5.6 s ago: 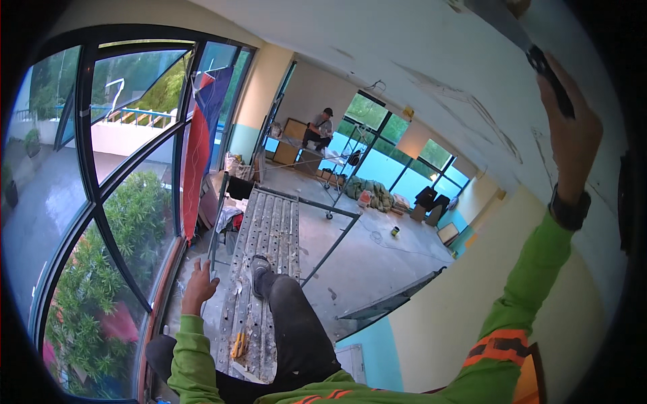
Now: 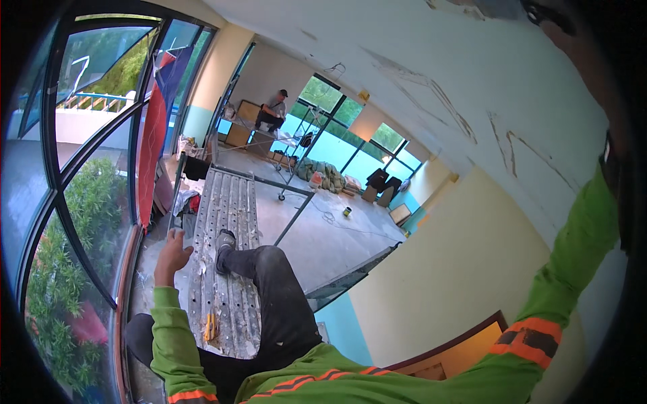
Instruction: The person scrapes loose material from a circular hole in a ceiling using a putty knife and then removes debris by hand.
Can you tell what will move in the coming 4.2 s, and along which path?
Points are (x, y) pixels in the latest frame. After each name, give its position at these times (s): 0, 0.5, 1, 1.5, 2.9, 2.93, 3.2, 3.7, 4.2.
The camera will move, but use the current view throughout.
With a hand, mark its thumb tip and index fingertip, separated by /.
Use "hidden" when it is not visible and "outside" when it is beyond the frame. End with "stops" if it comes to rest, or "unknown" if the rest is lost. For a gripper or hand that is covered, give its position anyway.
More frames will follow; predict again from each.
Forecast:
putty knife with black handle: hidden hidden hidden (504, 13) (450, 36) (451, 39) (455, 43) (457, 47) (468, 48)
left hand: (189, 250)/(180, 230) (189, 251)/(180, 231) (188, 251)/(178, 232) (186, 252)/(177, 232) (147, 282)/(134, 264) (147, 282)/(134, 264) (150, 277)/(136, 259) stops

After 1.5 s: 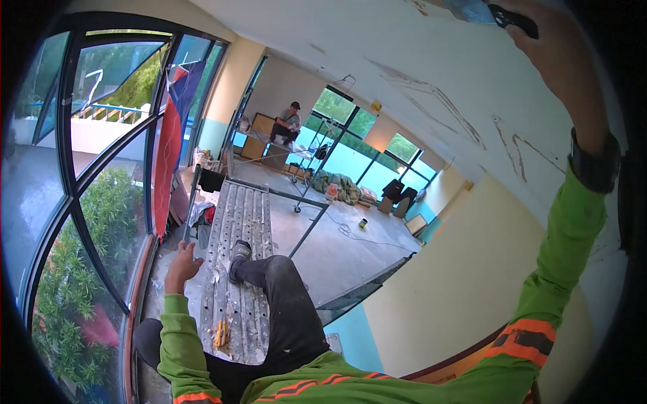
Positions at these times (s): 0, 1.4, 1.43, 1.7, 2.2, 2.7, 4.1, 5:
putty knife with black handle: (489, 13) (446, 44) (447, 47) (452, 51) (455, 54) (465, 54) (497, 68) (498, 35)
left hand: (200, 262)/(191, 243) (160, 288)/(148, 271) (160, 288)/(148, 271) (163, 284)/(151, 266) (167, 284)/(153, 265) (166, 283)/(154, 265) (172, 280)/(160, 260) (177, 281)/(166, 260)
right hand: (523, 32)/(519, 24) (446, 62)/(459, 59) (446, 63)/(459, 59) (448, 68)/(460, 64) (454, 68)/(465, 64) (463, 66)/(475, 62) (496, 87)/(507, 80) (506, 73)/(518, 63)

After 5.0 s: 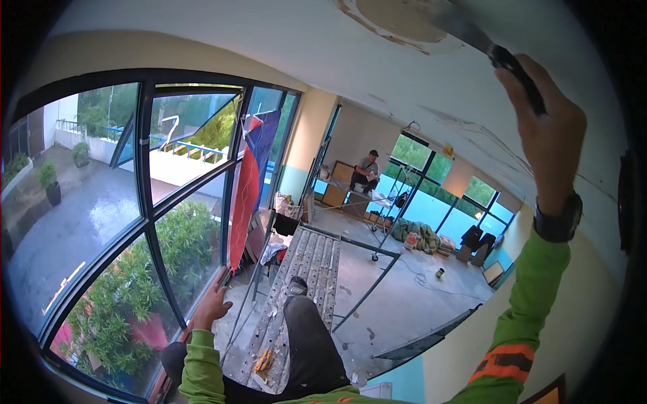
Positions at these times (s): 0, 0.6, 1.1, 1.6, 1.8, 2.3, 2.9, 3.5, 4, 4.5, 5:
putty knife with black handle: (487, 46) (505, 52) (537, 71) (533, 64) (535, 58) (533, 60) (539, 69) (548, 68) (546, 55) (525, 52) (531, 47)
left hand: (230, 304)/(225, 286) (236, 302)/(231, 284) (242, 303)/(236, 286) stops
right hand: (509, 89)/(521, 71) (524, 93)/(532, 70) (554, 115)/(557, 83) (542, 99)/(546, 68) (545, 96)/(549, 67) (548, 98)/(552, 67) (555, 102)/(558, 72) (557, 99)/(563, 72) (560, 85)/(565, 61) (544, 76)/(549, 49) (554, 91)/(561, 65)

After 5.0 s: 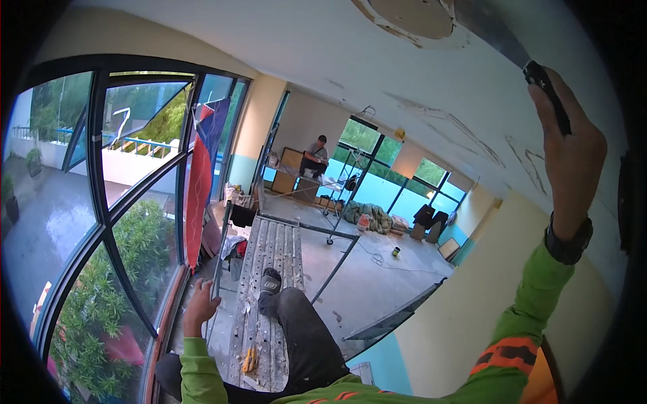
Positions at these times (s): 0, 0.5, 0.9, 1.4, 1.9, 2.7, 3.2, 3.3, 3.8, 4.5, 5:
putty knife with black handle: (526, 63) (511, 43) (512, 49) (530, 58) (514, 50) (498, 80) (490, 42) (492, 49) (422, 37) (228, 358) (239, 374)
left hand: (219, 301)/(210, 283) (220, 303)/(210, 285) (219, 301)/(209, 283) (221, 301)/(211, 282) (216, 304)/(207, 285) (218, 307)/(209, 289) (210, 312)/(199, 296) (210, 314)/(200, 297) (200, 320)/(189, 304) (168, 299)/(169, 297) (153, 296)/(152, 294)
right hand: (540, 100)/(548, 80) (531, 77)/(536, 56) (528, 76)/(535, 56) (548, 94)/(554, 70) (535, 88)/(542, 68) (504, 114)/(513, 89) (508, 73)/(518, 57) (503, 79)/(510, 58) (438, 57)/(445, 42) (237, 366)/(236, 358) (244, 375)/(244, 367)

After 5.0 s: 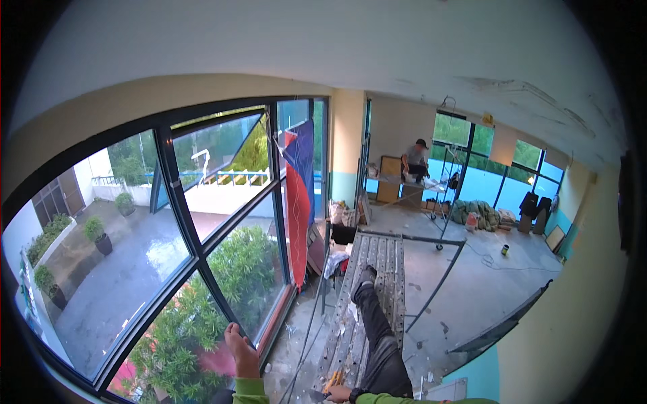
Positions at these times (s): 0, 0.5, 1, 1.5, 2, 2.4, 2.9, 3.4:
left hand: (234, 326)/(234, 323) (280, 348)/(273, 337) (288, 354)/(283, 342) (290, 347)/(284, 339) (289, 356)/(286, 345) (233, 330)/(229, 320) (235, 342)/(233, 335) (218, 346)/(215, 345)
right hand: (326, 397)/(328, 389) (328, 396)/(324, 387) (329, 397)/(332, 393) outside/(344, 396) (328, 402)/(330, 399) (325, 401)/(328, 402) stops

